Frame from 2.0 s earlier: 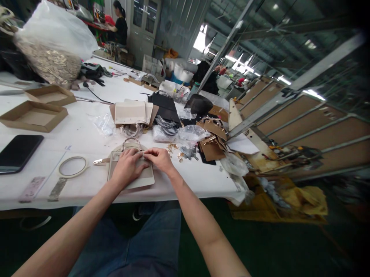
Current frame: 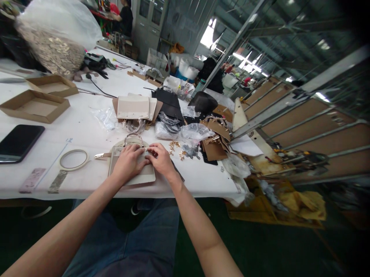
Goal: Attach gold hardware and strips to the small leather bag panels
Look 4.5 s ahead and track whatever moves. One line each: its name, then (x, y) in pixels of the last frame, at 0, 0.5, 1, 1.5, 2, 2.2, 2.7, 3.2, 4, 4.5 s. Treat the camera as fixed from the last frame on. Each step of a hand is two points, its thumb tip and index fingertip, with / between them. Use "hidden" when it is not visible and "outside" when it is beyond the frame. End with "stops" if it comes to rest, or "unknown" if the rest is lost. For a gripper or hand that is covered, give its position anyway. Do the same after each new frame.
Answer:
left hand: (149, 159)/(148, 151) (148, 159)/(148, 150) (149, 160)/(148, 150) (148, 160)/(148, 151) (147, 160)/(148, 151) (145, 156)/(147, 151) (144, 154)/(146, 152) stops

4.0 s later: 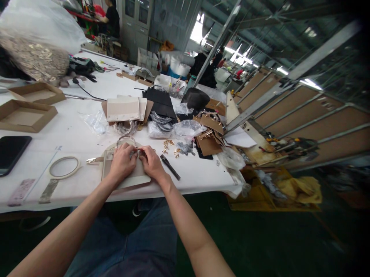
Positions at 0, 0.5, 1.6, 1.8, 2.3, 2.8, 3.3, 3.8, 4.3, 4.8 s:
flat dark metal hand tool: (170, 167) (170, 167) (165, 157) (178, 155) (157, 144) (138, 147) (132, 148) (132, 148) (135, 149) (137, 147)
right hand: (142, 156)/(138, 150) (143, 157)/(139, 155) (161, 157)/(164, 157) (172, 152)/(174, 152) (154, 129)/(155, 145) (142, 130)/(143, 144) (132, 131)/(138, 147) (132, 132)/(137, 147) (138, 130)/(143, 146) (137, 119)/(144, 132)

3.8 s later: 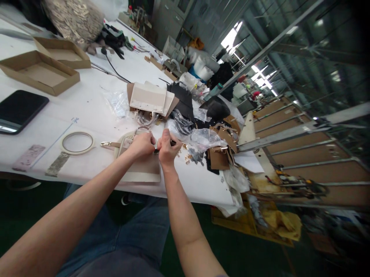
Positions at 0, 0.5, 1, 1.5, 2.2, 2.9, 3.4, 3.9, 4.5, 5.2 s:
flat dark metal hand tool: (165, 147) (167, 149) (161, 144) (163, 142) (167, 140) (165, 147) (168, 145) (165, 144) (176, 157) (183, 170)
left hand: (151, 148)/(154, 146) (150, 149)/(153, 146) (151, 150)/(154, 146) (151, 149)/(153, 147) (150, 150)/(153, 147) (151, 149)/(153, 149) (150, 150)/(153, 147) (150, 149)/(152, 147) (152, 145)/(153, 143) (129, 144)/(122, 142)
right hand: (166, 129)/(162, 145) (174, 128)/(170, 146) (166, 114)/(169, 130) unknown

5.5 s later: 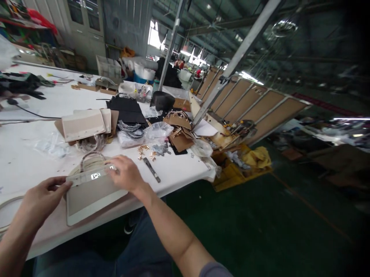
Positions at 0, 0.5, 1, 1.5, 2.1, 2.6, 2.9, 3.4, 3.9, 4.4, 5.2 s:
beige leather bag panel with handle: (95, 191) (96, 190) (96, 190) (96, 189) (91, 189) (90, 189) (89, 190) (87, 191) (89, 190) (87, 190) (93, 187)
small slotted metal backing plate: hidden hidden hidden (163, 149) (77, 180) (76, 181) (75, 182) (73, 182) (76, 181) (72, 183) (72, 183)
left hand: (72, 180)/(67, 181) (73, 181)/(66, 181) (72, 181)/(67, 181) (71, 181)/(68, 181) (67, 182)/(68, 183) (68, 183)/(68, 186) (67, 185)/(66, 188) stops
right hand: (109, 168)/(107, 162) (163, 151)/(161, 150) (159, 151)/(158, 151) (163, 148)/(161, 147) (76, 186)/(71, 182) (68, 186)/(71, 184) (68, 187)/(70, 184) (68, 180)/(60, 181) (70, 182)/(66, 180) (66, 187)/(66, 185) (147, 162)/(150, 161)

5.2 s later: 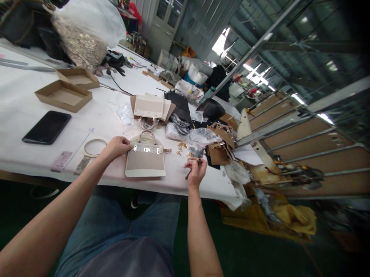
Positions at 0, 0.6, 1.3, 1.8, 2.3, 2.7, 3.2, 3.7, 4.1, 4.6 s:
flat dark metal hand tool: (193, 168) (151, 142) (142, 141) (140, 142) (141, 142) (141, 141) (142, 142) (146, 140) (144, 141) (147, 140)
right hand: (196, 160)/(196, 160) (156, 123)/(155, 138) (143, 123)/(144, 138) (138, 127)/(142, 140) (140, 123)/(143, 140) (138, 123)/(140, 139) (142, 123)/(142, 139) (152, 121)/(150, 138) (146, 118)/(146, 134) (154, 116)/(153, 132)

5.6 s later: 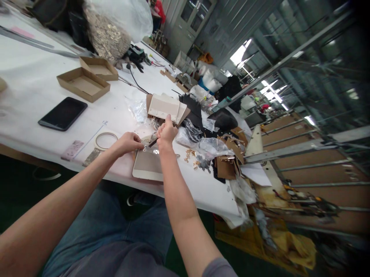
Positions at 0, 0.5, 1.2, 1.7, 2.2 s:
flat dark metal hand tool: (160, 137) (158, 140) (154, 145) (157, 139) (200, 181)

